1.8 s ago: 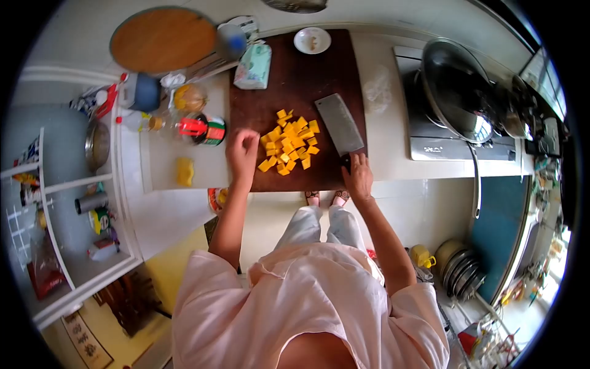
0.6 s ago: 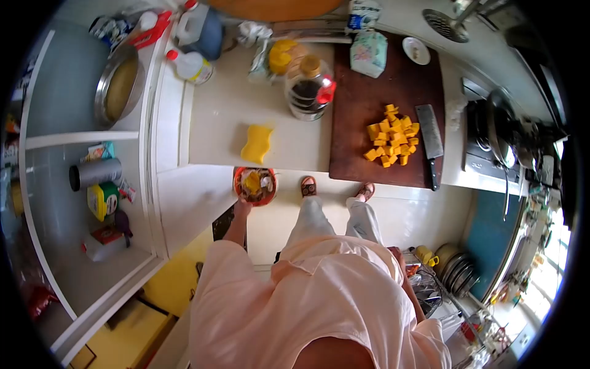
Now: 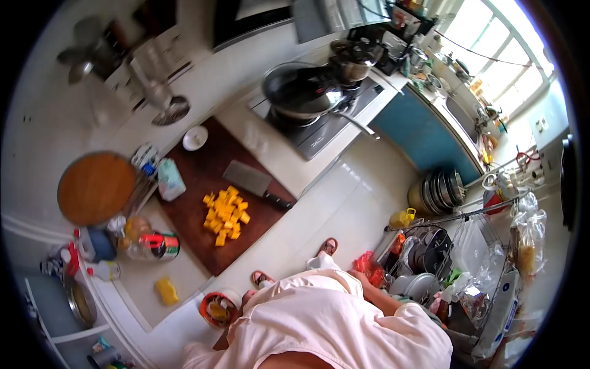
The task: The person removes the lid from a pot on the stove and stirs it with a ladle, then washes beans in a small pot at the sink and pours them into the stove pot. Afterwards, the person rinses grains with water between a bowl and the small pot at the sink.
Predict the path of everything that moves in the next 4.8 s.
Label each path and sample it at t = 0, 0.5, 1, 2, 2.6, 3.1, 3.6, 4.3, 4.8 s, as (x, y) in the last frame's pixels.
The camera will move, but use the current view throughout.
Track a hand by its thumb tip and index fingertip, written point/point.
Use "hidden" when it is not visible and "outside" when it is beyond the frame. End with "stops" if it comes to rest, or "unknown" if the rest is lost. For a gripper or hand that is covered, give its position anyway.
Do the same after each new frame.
glass pot lid with black knob: (355, 51) (355, 51) (355, 51) (375, 45) (368, 118) (307, 162) (286, 162) (320, 118) (320, 118)
long steel ladle: hidden (382, 76) (382, 76) (382, 76) (380, 72) (397, 70) (404, 57) (368, 51) (370, 59)
left hand: (256, 290)/(256, 290) (392, 178)/(386, 188) (378, 56)/(374, 49) (380, 40)/(376, 37) (374, 102)/(371, 103) (309, 147)/(305, 152) (288, 144)/(281, 148) (346, 99)/(341, 99) (357, 89)/(353, 88)
right hand: (345, 277)/(341, 276) (407, 232)/(406, 233) (417, 196)/(416, 198) (409, 92)/(409, 89) (397, 79)/(397, 83) (413, 81)/(410, 83) (424, 73)/(421, 74) (386, 48)/(385, 48) (388, 51)/(387, 52)

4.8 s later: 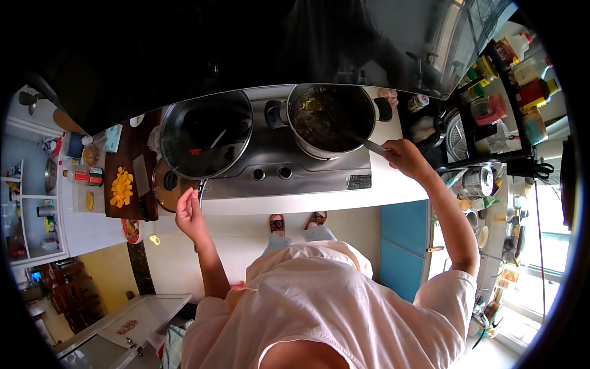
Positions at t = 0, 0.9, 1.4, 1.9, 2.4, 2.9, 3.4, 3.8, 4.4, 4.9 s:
long steel ladle: (358, 139) (358, 140) (361, 137) (348, 153) (349, 170) (349, 171) (355, 157) (356, 155) (351, 159) (361, 160)
left hand: (193, 194)/(191, 189) (214, 183)/(212, 177) (218, 180)/(216, 175) (221, 179)/(219, 174) (230, 173)/(228, 168) (237, 170)/(236, 165) (283, 147)/(282, 143) (309, 136)/(311, 133) (305, 134)/(304, 136) (315, 126)/(315, 124)
right hand: (385, 154)/(384, 154) (401, 171)/(397, 169) (402, 170)/(398, 166) (385, 196)/(381, 191) (375, 224)/(377, 211) (375, 227)/(376, 216) (389, 205)/(385, 200) (394, 206)/(390, 199) (390, 209)/(386, 204) (397, 208)/(393, 203)

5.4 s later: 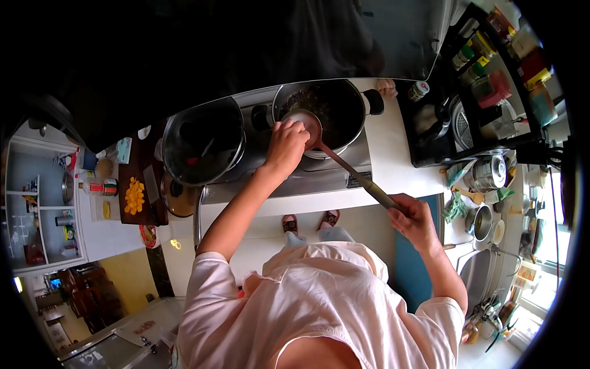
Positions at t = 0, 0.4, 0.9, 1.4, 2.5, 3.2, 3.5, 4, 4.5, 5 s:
long steel ladle: (341, 162) (345, 165) (362, 136) (348, 136) (406, 179) (384, 164) stops
small steel saucepan with blue handle: (479, 222) (479, 222) (479, 222) (479, 222) (479, 222) (485, 232) (485, 247) (477, 273) (472, 290) (473, 298)
left hand: (302, 143)/(305, 141) (300, 140)/(299, 139) (301, 122)/(300, 119) (312, 156)/(308, 155) (403, 201)/(404, 202) (382, 195)/(378, 187) (405, 229)/(404, 223) (467, 298)/(462, 300) (465, 309)/(464, 310) (468, 313)/(466, 313)
right hand: (390, 211)/(386, 205) (396, 207)/(390, 203) (392, 176)/(391, 169) (375, 174)/(368, 155) (470, 238)/(464, 233) (476, 273)/(474, 268) (472, 293)/(471, 285) (461, 302)/(459, 300) (479, 302)/(484, 299) (480, 295)/(481, 294)

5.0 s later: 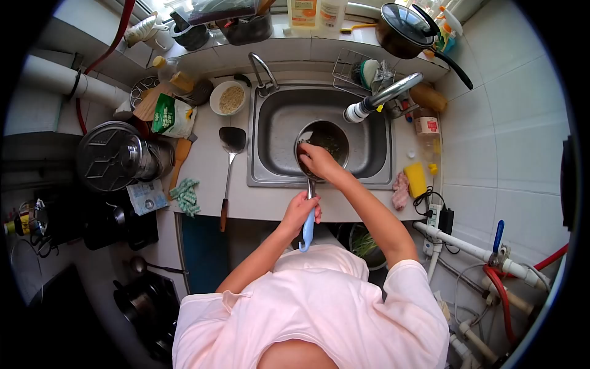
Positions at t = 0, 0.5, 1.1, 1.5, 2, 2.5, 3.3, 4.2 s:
small steel saucepan with blue handle: (322, 150) (317, 138) (307, 129) (305, 128) (304, 125) (304, 121) stops
left hand: (318, 199)/(319, 199) (314, 184)/(316, 183) (303, 179)/(303, 177) (304, 179)/(303, 176) (304, 177)/(302, 174) (305, 176)/(303, 173) (302, 178)/(299, 173) (302, 179)/(297, 175)
right hand: (303, 156)/(303, 149) (311, 152)/(308, 143) (349, 143)/(347, 140) (336, 137)/(329, 137) (332, 132)/(325, 132) (331, 132)/(324, 132) (328, 130)/(321, 130) (324, 128)/(318, 129)

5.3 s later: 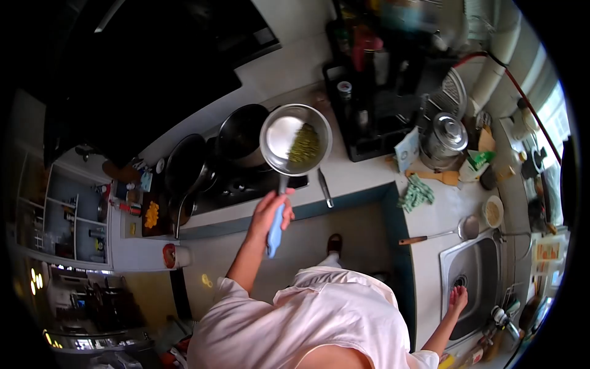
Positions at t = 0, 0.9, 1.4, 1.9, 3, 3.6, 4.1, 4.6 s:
small steel saucepan with blue handle: (296, 139) (225, 121) (240, 131) (231, 126) (225, 122) (253, 126) (433, 192) (466, 195)
left hand: (283, 196)/(293, 193) (221, 151)/(216, 150) (227, 153)/(230, 156) (222, 156)/(226, 157) (222, 160)/(217, 157) (243, 165)/(251, 165) (401, 214)/(406, 221) (446, 210)/(446, 218)
right hand: (465, 287)/(463, 285) (457, 281)/(455, 279) (460, 277)/(456, 275) (462, 270)/(459, 268) (459, 277)/(457, 275) (461, 279)/(461, 280) (484, 244)/(480, 245) (489, 222)/(487, 220)

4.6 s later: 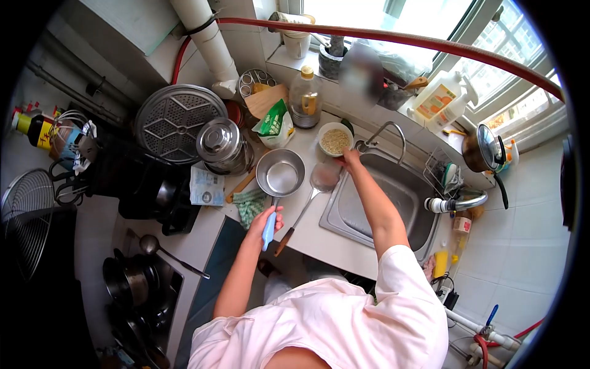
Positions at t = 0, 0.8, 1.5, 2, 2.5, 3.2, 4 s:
small steel saucepan with blue handle: (280, 173) (297, 184) (388, 221) (410, 208) (400, 206) (396, 196) (403, 202)
small white grain bowl: (336, 139) (360, 207) (428, 236) (450, 216) (422, 213) (411, 201) (421, 203)
left hand: (272, 207)/(281, 209) (278, 228)/(278, 214) (368, 246)/(368, 240) (395, 233)/(390, 224) (388, 233)/(383, 224) (387, 223)/(381, 214) (394, 227)/(388, 218)
right hand: (342, 148)/(340, 147) (370, 222)/(371, 208) (432, 244)/(431, 240) (456, 220)/(459, 207) (426, 219)/(423, 212) (413, 211)/(411, 205) (417, 210)/(427, 197)

